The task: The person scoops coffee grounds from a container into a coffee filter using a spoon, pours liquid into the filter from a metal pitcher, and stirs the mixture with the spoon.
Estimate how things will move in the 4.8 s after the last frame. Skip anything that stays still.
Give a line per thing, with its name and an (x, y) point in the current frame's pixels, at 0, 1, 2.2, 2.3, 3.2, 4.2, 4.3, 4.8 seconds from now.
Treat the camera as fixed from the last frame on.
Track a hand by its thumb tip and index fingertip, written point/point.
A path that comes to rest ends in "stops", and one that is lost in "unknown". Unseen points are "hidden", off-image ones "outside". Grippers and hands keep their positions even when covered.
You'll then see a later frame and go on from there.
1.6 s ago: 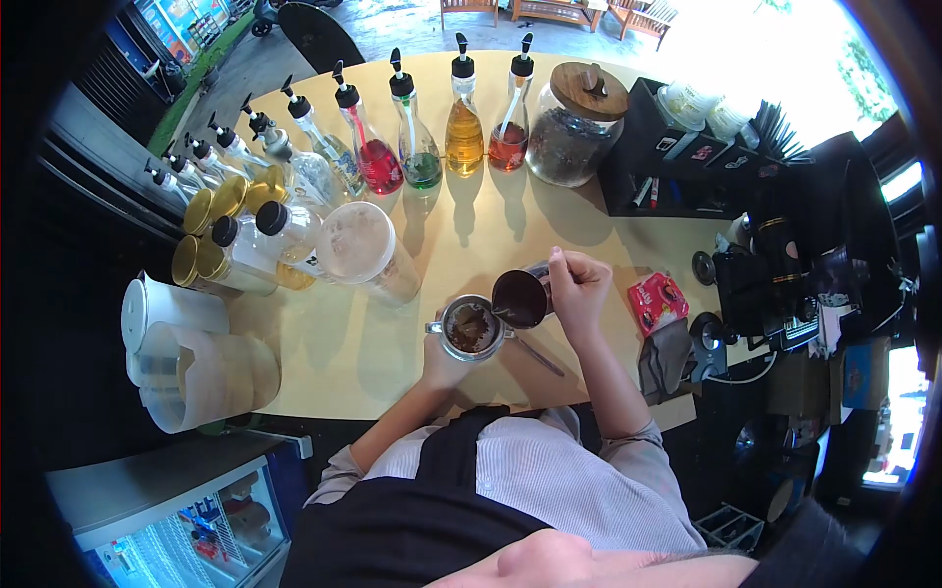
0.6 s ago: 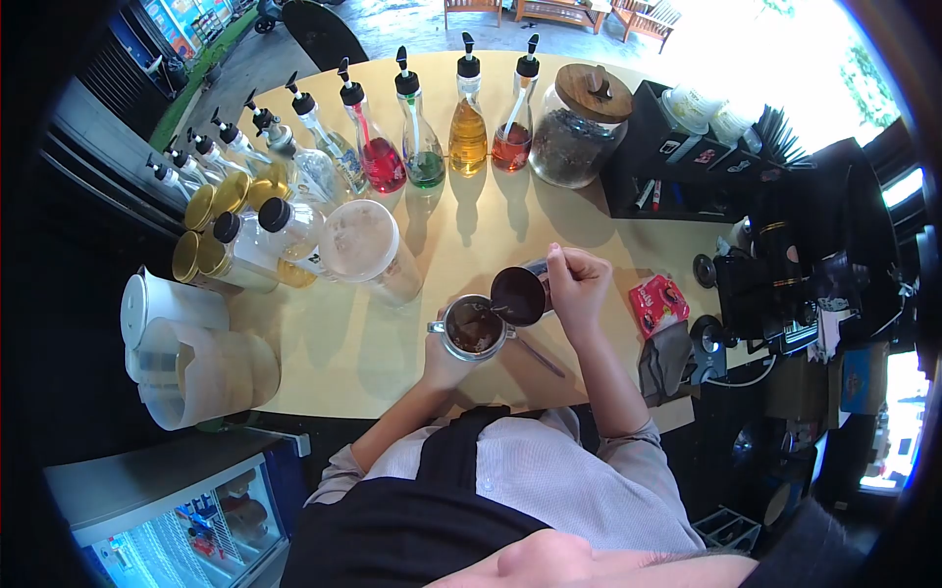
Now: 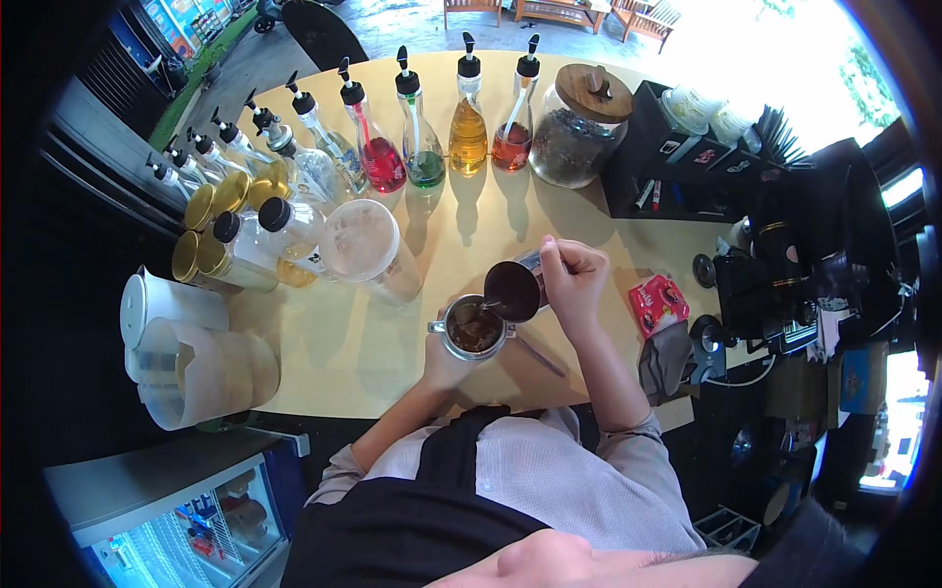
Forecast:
metal pitcher: (518, 288) (521, 302) (532, 301) (532, 298) (503, 299) (522, 280) (518, 277) (499, 287)
right hand: (545, 237)/(551, 267) (552, 250)/(558, 280) (563, 253)/(570, 281) (560, 249)/(567, 275) (524, 242)/(534, 277) (550, 226)/(553, 261) (544, 223)/(548, 257) (517, 228)/(530, 265)

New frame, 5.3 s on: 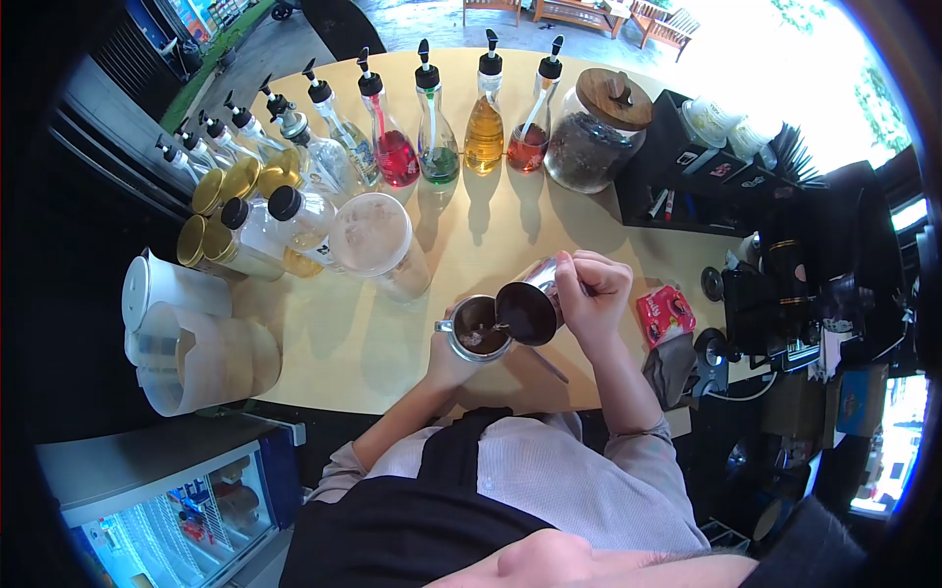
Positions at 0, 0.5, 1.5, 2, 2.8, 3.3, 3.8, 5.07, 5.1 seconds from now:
metal pitcher: (531, 306) (543, 300) (548, 284) stops
metal spoon: (542, 360) (542, 360) (542, 360) (532, 351) (574, 328) (538, 313) (525, 330) (518, 338) (518, 336)
right hand: (560, 253)/(573, 287) (573, 250)/(581, 281) (582, 264)/(582, 276) (544, 367)/(553, 362) (590, 345)/(590, 336) (557, 325)/(552, 312) (534, 343)/(528, 332) (532, 356)/(522, 341) (533, 357)/(523, 341)

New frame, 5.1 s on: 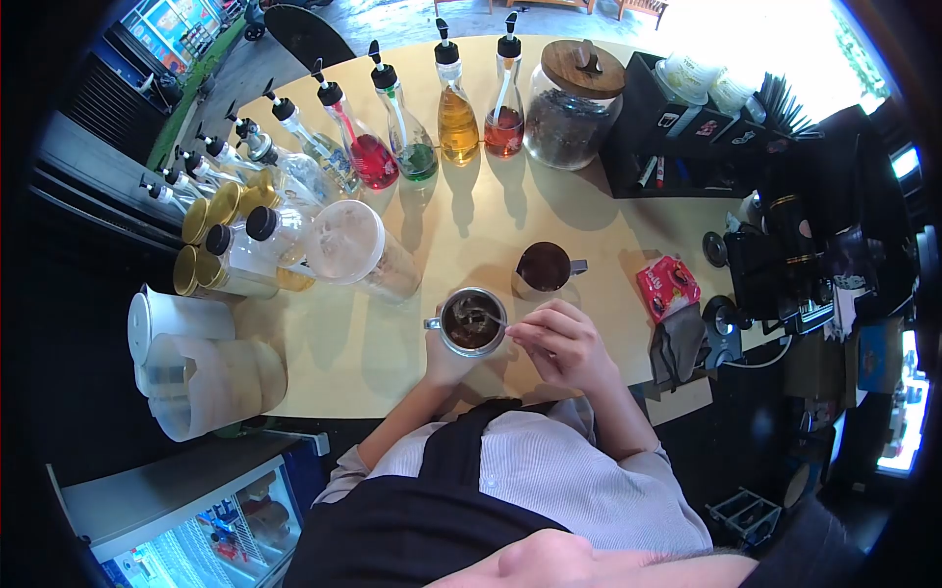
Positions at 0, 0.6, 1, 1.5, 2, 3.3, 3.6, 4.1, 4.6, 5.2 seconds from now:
metal spoon: (503, 326) (499, 341) (497, 356) (499, 315) (503, 305) (495, 347) (498, 342) stops
right hand: (524, 346)/(509, 332) (512, 359)/(510, 353) (502, 371)/(501, 362) (507, 325)/(500, 318) (513, 313)/(508, 305) (494, 366)/(488, 358) (500, 363)/(492, 356) (497, 362)/(493, 354) (503, 369)/(498, 357) (503, 364)/(502, 353)

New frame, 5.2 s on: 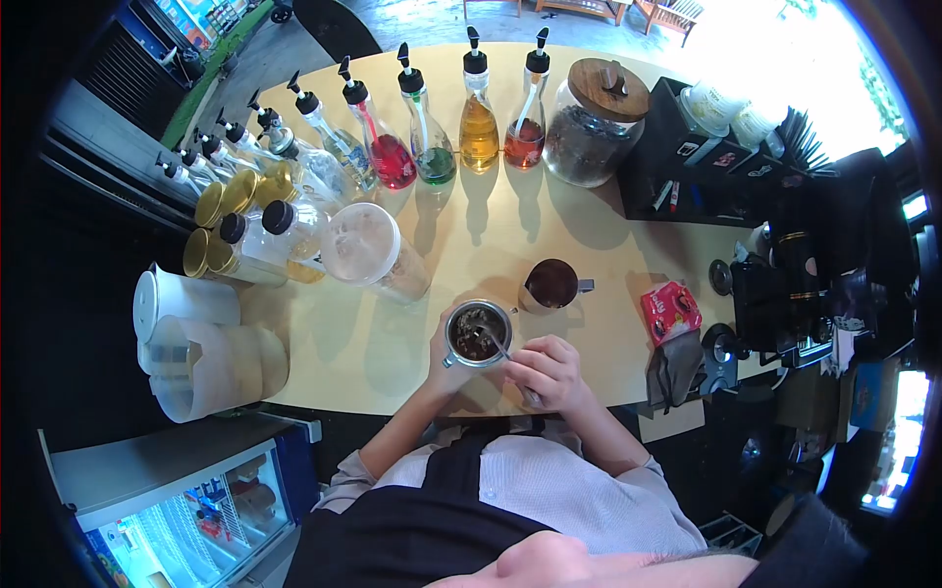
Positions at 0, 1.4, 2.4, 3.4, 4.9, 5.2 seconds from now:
metal spoon: (505, 353) (501, 364) (494, 371) (521, 359) (493, 381) (492, 374)
left hand: (503, 354)/(473, 305) (497, 357)/(474, 304) (497, 361)/(462, 301) (507, 350)/(455, 308) (507, 348)/(454, 300) (505, 348)/(451, 295)
right hand: (505, 376)/(505, 366) (496, 380)/(494, 372) (494, 386)/(494, 381) (521, 370)/(522, 363) (482, 406)/(488, 398) (486, 402)/(492, 391)

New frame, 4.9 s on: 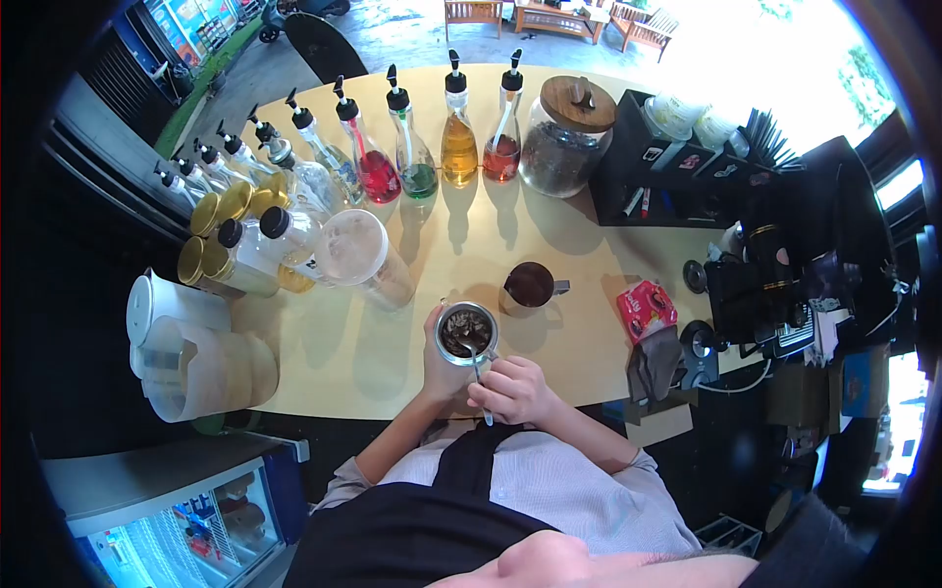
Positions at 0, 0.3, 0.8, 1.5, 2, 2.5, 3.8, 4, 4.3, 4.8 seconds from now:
metal spoon: (477, 373) (476, 366) (493, 354) (495, 351) (523, 326) (531, 346) (517, 358) stops
left hand: (489, 348)/(438, 304) (487, 348)/(435, 300) (491, 352)/(440, 297) (493, 354)/(441, 297) (493, 351)/(454, 310) (490, 352)/(451, 314) (497, 351)/(458, 306) stops
right hand: (467, 398)/(473, 389) (471, 394)/(476, 382) (498, 378)/(501, 365) (491, 365)/(496, 354) (552, 351)/(542, 343) (539, 362)/(538, 351) (567, 260)/(565, 287) (579, 249)/(576, 279) (558, 242)/(563, 282) (536, 245)/(545, 280)

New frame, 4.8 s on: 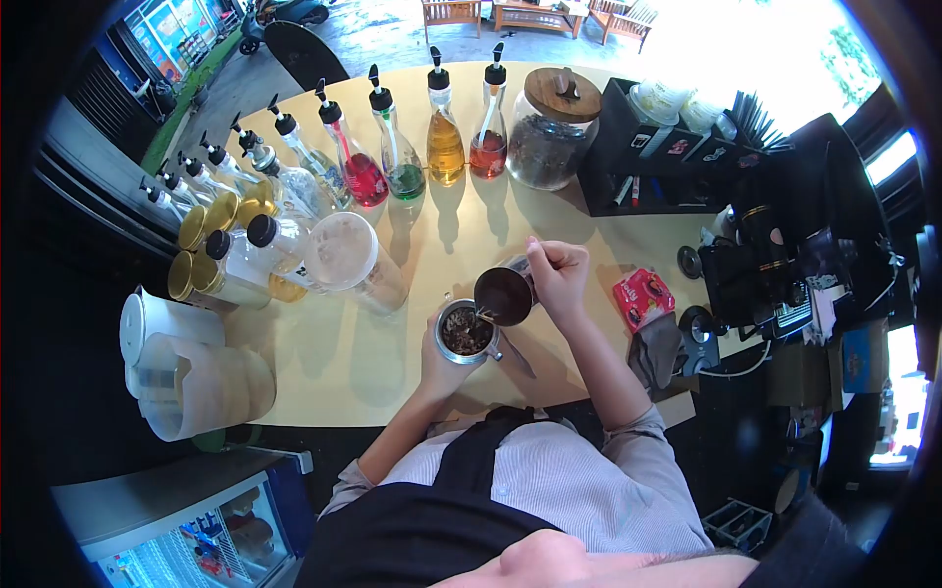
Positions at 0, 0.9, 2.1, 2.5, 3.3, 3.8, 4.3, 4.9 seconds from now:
metal pitcher: (509, 291) (501, 288) (487, 283) (488, 288) (504, 305) (509, 303) (514, 294) (495, 280)
right hand: (528, 238)/(540, 273) (516, 237)/(535, 266) (500, 231)/(519, 261) (501, 237)/(522, 266) (516, 254)/(542, 286) (527, 254)/(547, 284) (532, 244)/(545, 276) (513, 226)/(533, 258)

